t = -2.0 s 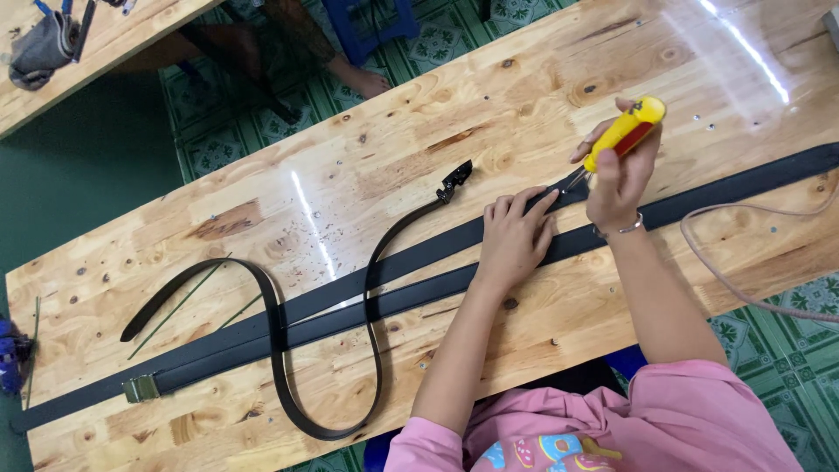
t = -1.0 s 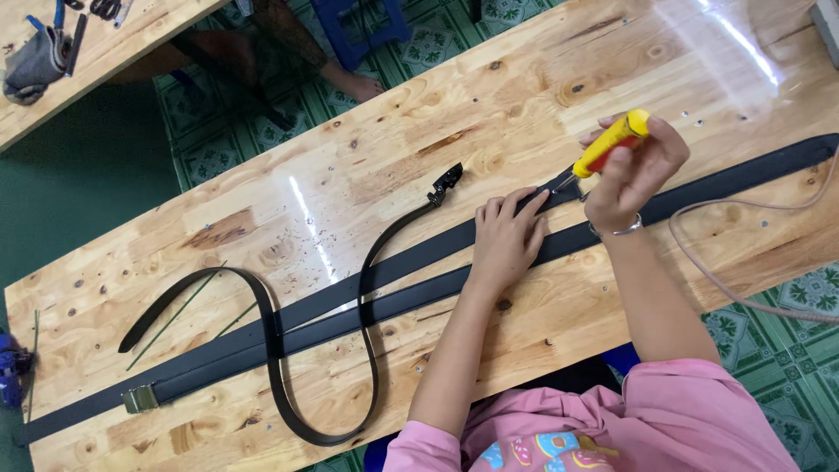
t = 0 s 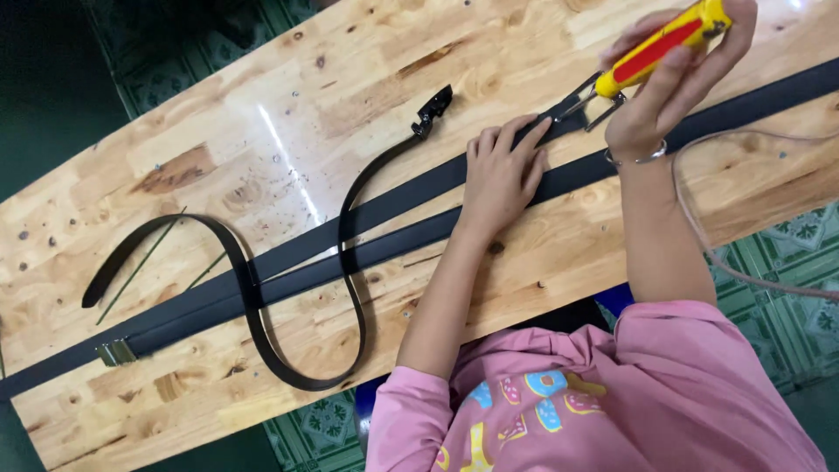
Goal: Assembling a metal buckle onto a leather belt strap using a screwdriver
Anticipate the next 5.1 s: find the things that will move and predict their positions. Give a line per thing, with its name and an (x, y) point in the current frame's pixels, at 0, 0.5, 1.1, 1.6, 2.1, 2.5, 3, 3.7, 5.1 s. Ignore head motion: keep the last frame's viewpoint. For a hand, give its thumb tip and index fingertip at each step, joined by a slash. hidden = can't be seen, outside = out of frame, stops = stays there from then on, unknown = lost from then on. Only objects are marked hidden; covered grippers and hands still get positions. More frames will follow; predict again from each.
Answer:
yellow and red screwdriver: (642, 63) (650, 71) (644, 60) (647, 69) (644, 62) (636, 68) (609, 82) (631, 63) (534, 79)
left hand: (542, 154)/(548, 121) (542, 154)/(549, 122) (541, 154)/(549, 121) (540, 155)/(548, 121) (542, 154)/(549, 121) (542, 154)/(550, 126) (537, 154)/(546, 126) (454, 137)/(431, 103) (433, 137)/(398, 101)
right hand: (687, 49)/outside (675, 27)/(716, 28) (656, 28)/(699, 3) (670, 42)/(706, 26) (670, 29)/outside (625, 60)/(692, 19) (642, 50)/(648, 29) (620, 77)/(633, 14) (533, 47)/(529, 66)

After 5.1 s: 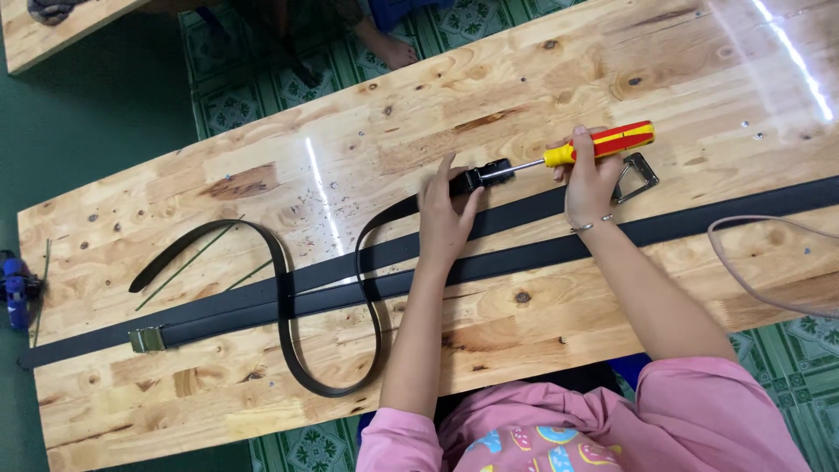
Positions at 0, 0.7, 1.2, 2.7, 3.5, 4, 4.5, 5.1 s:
yellow and red screwdriver: (577, 152) (570, 147) (586, 149) (557, 152) (558, 160) stops
black ratchet buckle: (489, 173) (488, 170) (504, 182) (502, 184) (492, 195) (513, 183) (537, 156) (521, 165)
left hand: (479, 188)/(453, 154) (482, 186)/(462, 172) (497, 202)/(478, 180) (496, 201)/(479, 192) (505, 207)/(487, 175) (510, 205)/(486, 184) (488, 197)/(478, 178) (463, 192)/(470, 172)
right hand: (578, 126)/(573, 141) (566, 133)/(551, 142) (593, 122)/(559, 148) (566, 158)/(544, 153) (499, 215)/(484, 166) (532, 187)/(512, 164) (550, 159)/(548, 134) (531, 158)/(529, 147)

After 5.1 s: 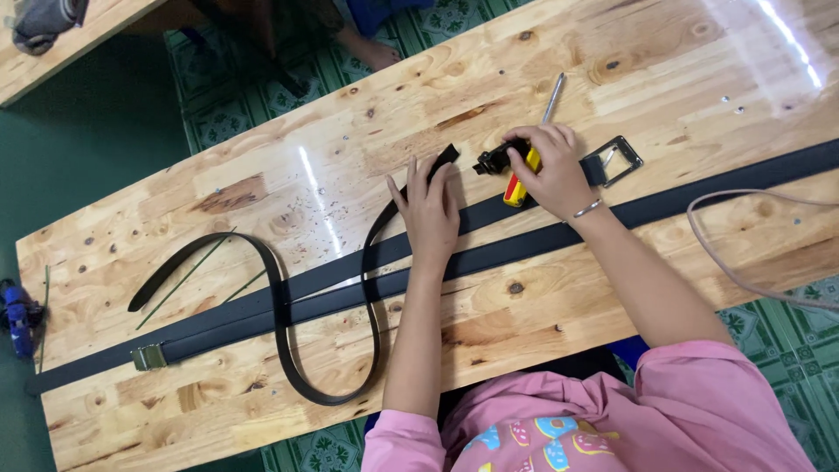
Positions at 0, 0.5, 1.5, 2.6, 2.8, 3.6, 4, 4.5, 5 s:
yellow and red screwdriver: (531, 155) (531, 155) (536, 149) (653, 95) (644, 98) (625, 115) (620, 101) (635, 116) (619, 96)
left hand: (446, 189)/(450, 168) (458, 187)/(465, 167) (457, 187)/(466, 169) (499, 215)/(477, 195) stops
right hand: (510, 150)/(506, 140) (530, 148)/(512, 131) (544, 163)/(527, 144) (622, 117)/(649, 82) (617, 118)/(639, 84) (585, 126)/(602, 105) (582, 120)/(625, 87) (592, 121)/(651, 79) (610, 116)/(611, 73)

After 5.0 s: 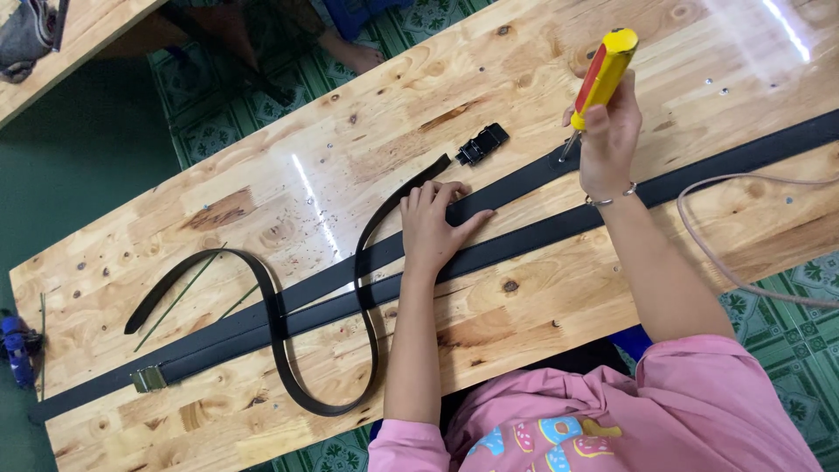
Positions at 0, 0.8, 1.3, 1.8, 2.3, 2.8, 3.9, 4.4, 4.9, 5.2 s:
yellow and red screwdriver: (600, 89) (625, 96) (627, 99) (618, 94) (630, 99) (611, 101) (621, 105) (620, 104) (617, 91) (619, 98)
left hand: (490, 212)/(466, 193) (490, 211)/(466, 193) (499, 208)/(492, 189) (498, 209)/(493, 191) stops
right hand: (595, 108)/(594, 63) (595, 86)/(646, 87) (576, 97)/(630, 64) (584, 103)/(600, 76) (582, 96)/(629, 64) (569, 110)/(612, 93) (577, 108)/(638, 98) (570, 98)/(600, 86) (570, 102)/(619, 87) (604, 113)/(629, 80)

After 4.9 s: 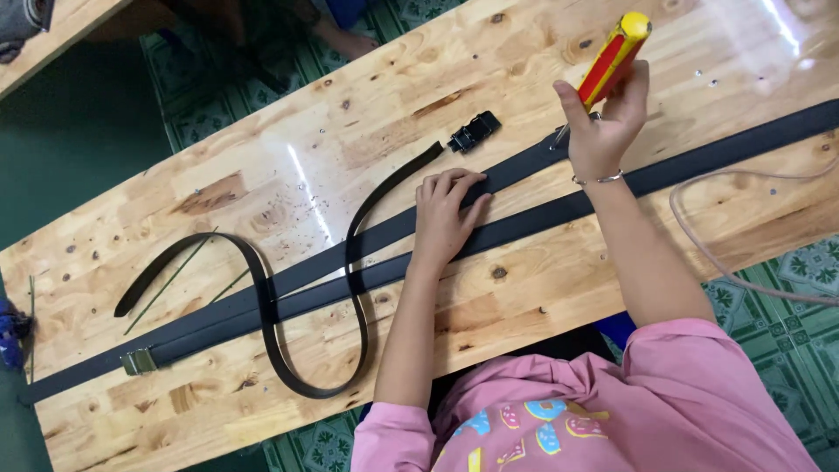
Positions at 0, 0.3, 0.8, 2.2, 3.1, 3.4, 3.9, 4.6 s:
yellow and red screwdriver: (604, 72) (607, 79) (597, 78) (622, 72) (679, 63) (662, 69) (657, 73) (652, 70)
left hand: (487, 196)/(483, 178) (488, 198)/(483, 179) (490, 198)/(486, 182) (548, 164)/(539, 156) (555, 150)/(545, 146) (559, 149)/(540, 148) (555, 150)/(552, 146) (555, 151)/(544, 147)
right hand: (558, 83)/(607, 69) (591, 94)/(616, 61) (577, 93)/(595, 87) (598, 70)/(638, 42) (715, 53)/(693, 27) (695, 57)/(670, 38) (697, 56)/(669, 38) (689, 53)/(660, 37)

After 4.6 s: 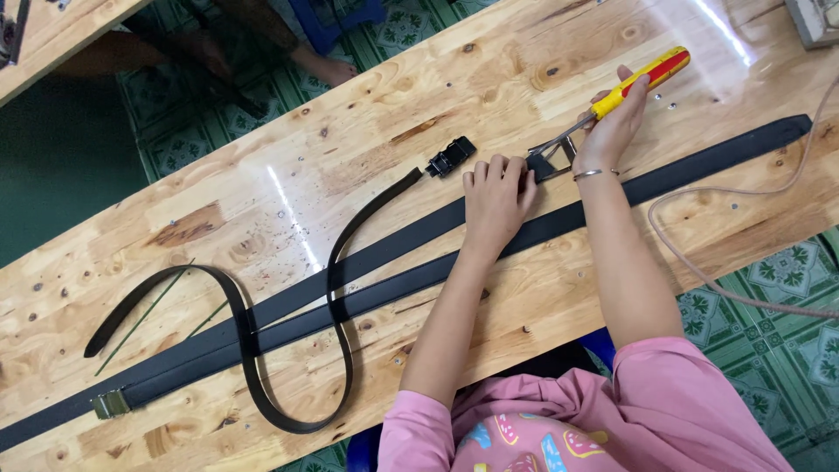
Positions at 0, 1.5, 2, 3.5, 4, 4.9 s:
yellow and red screwdriver: (616, 97) (646, 90) (627, 101) (616, 96) (648, 87) (639, 109)
metal pin buckle: (554, 156) (554, 156) (554, 153) (527, 135) (541, 142) (533, 149)
left hand: (530, 174)/(519, 171) (520, 189)/(524, 160) (530, 191)/(506, 171) (516, 181)/(521, 160) (504, 179)/(500, 165) (499, 166)/(501, 146)
right hand: (648, 81)/(621, 66) (661, 84)/(637, 64) (625, 102)/(670, 76) (630, 83)/(625, 71) (645, 84)/(672, 65) (668, 99)/(662, 78)

